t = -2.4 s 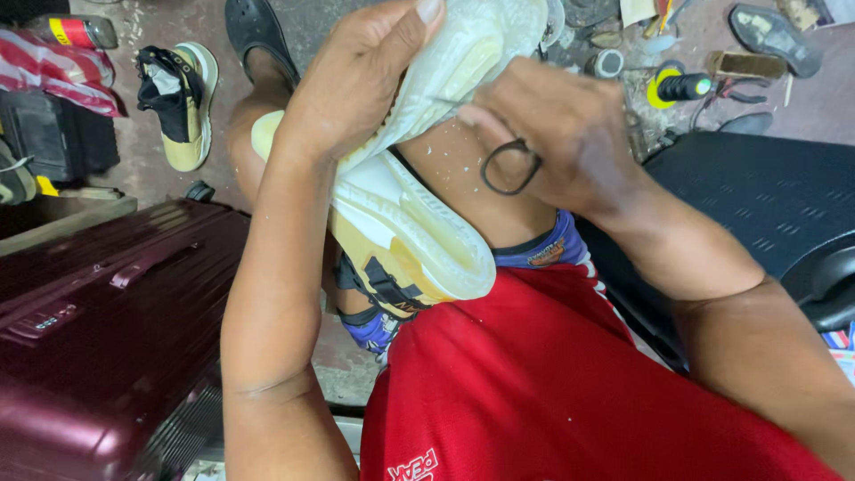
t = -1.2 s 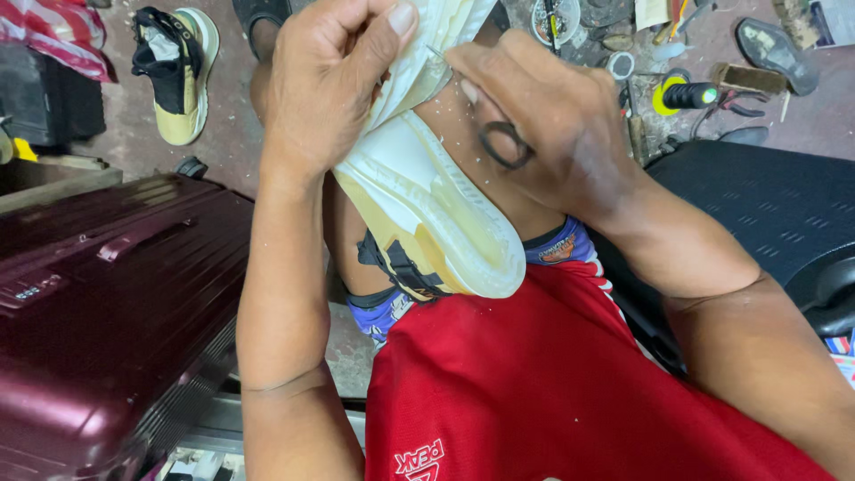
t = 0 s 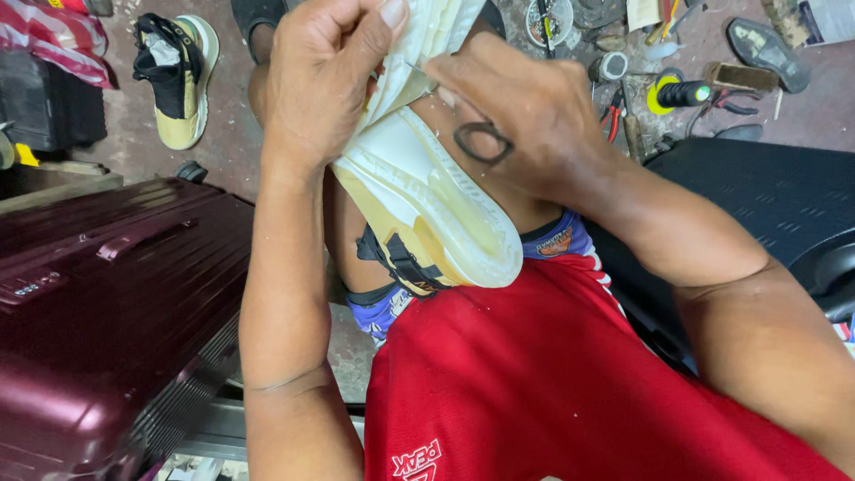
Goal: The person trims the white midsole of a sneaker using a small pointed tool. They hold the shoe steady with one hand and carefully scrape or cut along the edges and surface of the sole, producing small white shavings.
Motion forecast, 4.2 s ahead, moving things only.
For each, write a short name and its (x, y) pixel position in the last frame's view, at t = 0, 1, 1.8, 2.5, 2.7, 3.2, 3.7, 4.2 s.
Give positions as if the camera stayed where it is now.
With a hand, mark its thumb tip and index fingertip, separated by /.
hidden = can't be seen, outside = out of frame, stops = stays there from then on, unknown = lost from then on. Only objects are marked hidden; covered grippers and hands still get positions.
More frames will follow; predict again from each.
small black-handled scissors: (461, 114) (458, 134) (448, 140) (437, 160) (438, 157) (461, 137) (442, 140) (432, 147)
left hand: (398, 13)/(404, 39) (402, 21)/(407, 32) (414, 29)/(411, 22) (416, 31)/(414, 22) (400, 17)/(402, 29) (388, 4)/(393, 47) (380, 1)/(383, 46) (365, 14)/(372, 42)
right hand: (454, 112)/(436, 78) (444, 140)/(426, 88) (443, 160)/(426, 91) (438, 154)/(413, 88) (443, 157)/(419, 97) (452, 123)/(435, 87) (444, 121)/(432, 89) (438, 142)/(414, 105)

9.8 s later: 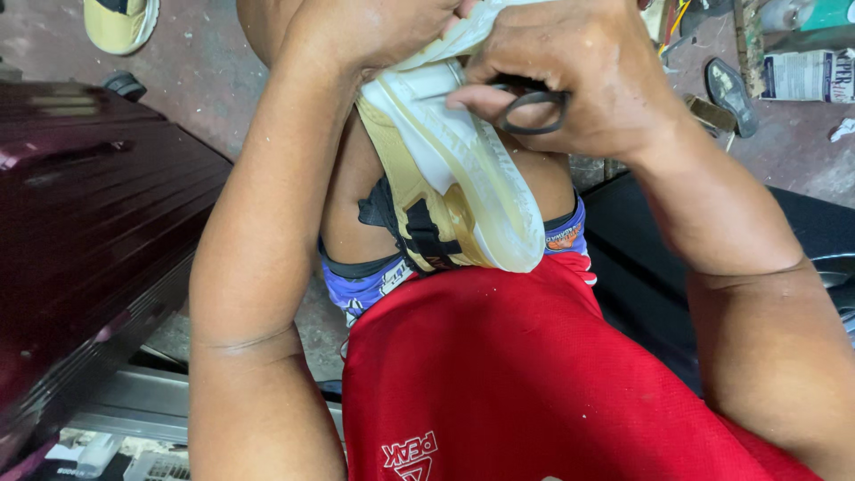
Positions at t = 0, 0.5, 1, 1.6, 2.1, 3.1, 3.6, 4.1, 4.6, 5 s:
small black-handled scissors: (497, 94) (505, 98) (537, 114) (575, 79) (557, 87) (495, 81) (489, 76) (502, 84) (502, 78) (497, 77)
right hand: (464, 104)/(488, 89) (473, 112)/(500, 90) (499, 120)/(518, 100) (548, 65)/(545, 52) (530, 63)/(529, 44) (458, 91)/(495, 66) (458, 85)/(496, 65) (465, 95)/(507, 67) (467, 93)/(517, 67) (469, 87)/(508, 62)

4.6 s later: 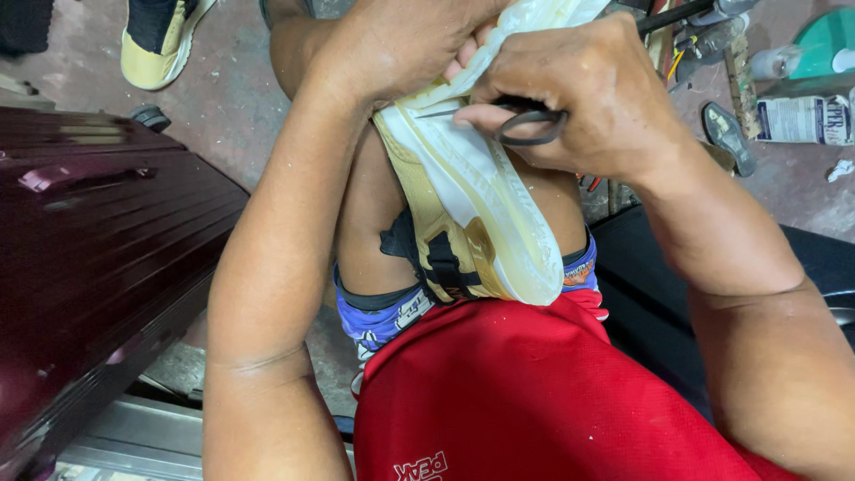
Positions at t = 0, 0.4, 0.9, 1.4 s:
small black-handled scissors: (500, 112) (496, 112) (489, 107) (516, 131)
left hand: (485, 32)/(508, 16) (484, 34)/(504, 25) (496, 6)/(499, 35) (477, 17)/(485, 36)
right hand: (469, 125)/(513, 103) (471, 120)/(505, 98) (471, 116)/(499, 95) (477, 142)/(504, 117)

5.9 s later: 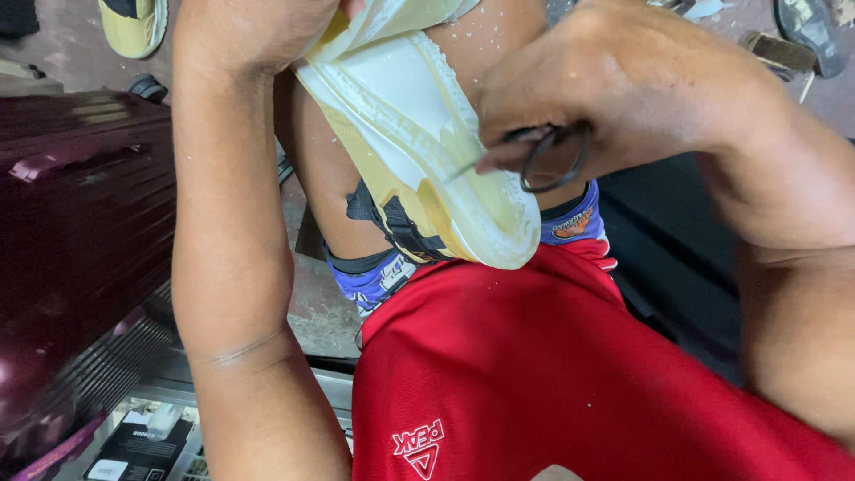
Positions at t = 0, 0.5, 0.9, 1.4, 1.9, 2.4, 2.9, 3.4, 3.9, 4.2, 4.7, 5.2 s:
tan sneaker with peeled white sole: hidden hidden hidden (394, 117) (399, 114) (399, 114) (400, 115) (399, 117) (397, 119) (398, 123) (394, 145) (406, 143)
small black-handled scissors: (518, 144) (515, 164) (496, 125) (374, 94) (385, 77) (392, 68) (385, 77) (406, 87) (408, 102) (400, 78) (400, 97) (406, 100)
right hand: (519, 179)/(507, 140) (507, 203)/(499, 171) (458, 150)/(467, 127) (355, 95)/(381, 77) (368, 81)/(396, 68) (372, 84)/(398, 63) (366, 77)/(398, 63) (384, 98)/(423, 76) (385, 107)/(415, 80) (372, 90)/(395, 70) (371, 104)/(396, 80) (375, 112)/(390, 80)

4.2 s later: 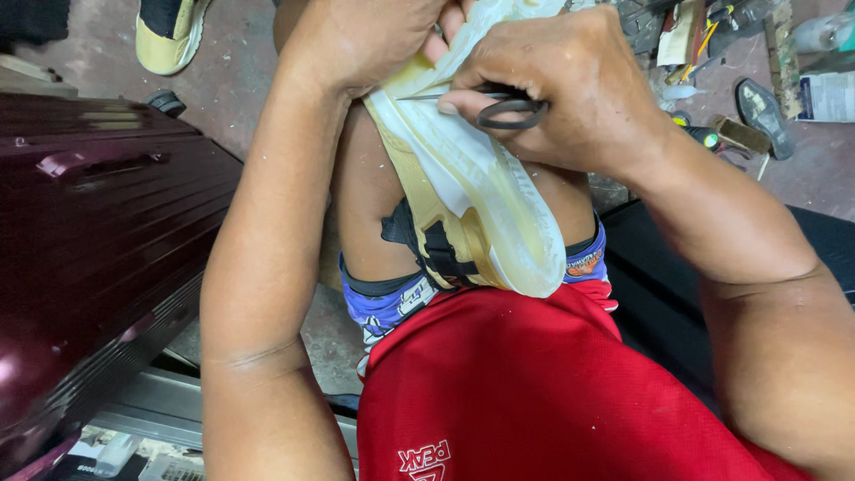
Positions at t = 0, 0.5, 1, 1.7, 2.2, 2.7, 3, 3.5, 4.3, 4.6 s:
tan sneaker with peeled white sole: (445, 144) (445, 161) (455, 160) (459, 159) (458, 161) (450, 160) (453, 147) (472, 146) (474, 147) (466, 146)
small black-handled scissors: (481, 99) (485, 113) (488, 116) (493, 134) (490, 121) (487, 136) (470, 128) (471, 131) (501, 150) (505, 151)
left hand: outside/(474, 16) outside outside/(445, 12) outside/(452, 11) outside/(445, 12) outside/(458, 23) (468, 8)/(484, 42) (491, 4)/(512, 15) (493, 16)/(506, 34) (485, 18)/(496, 39)
right hand: (455, 106)/(477, 93) (458, 116)/(484, 99) (459, 123)/(478, 98) (466, 141)/(498, 116) (466, 130)/(501, 101) (466, 135)/(490, 109) (463, 132)/(482, 105) (463, 130)/(461, 91) (497, 158)/(497, 116) (499, 157)/(505, 118)

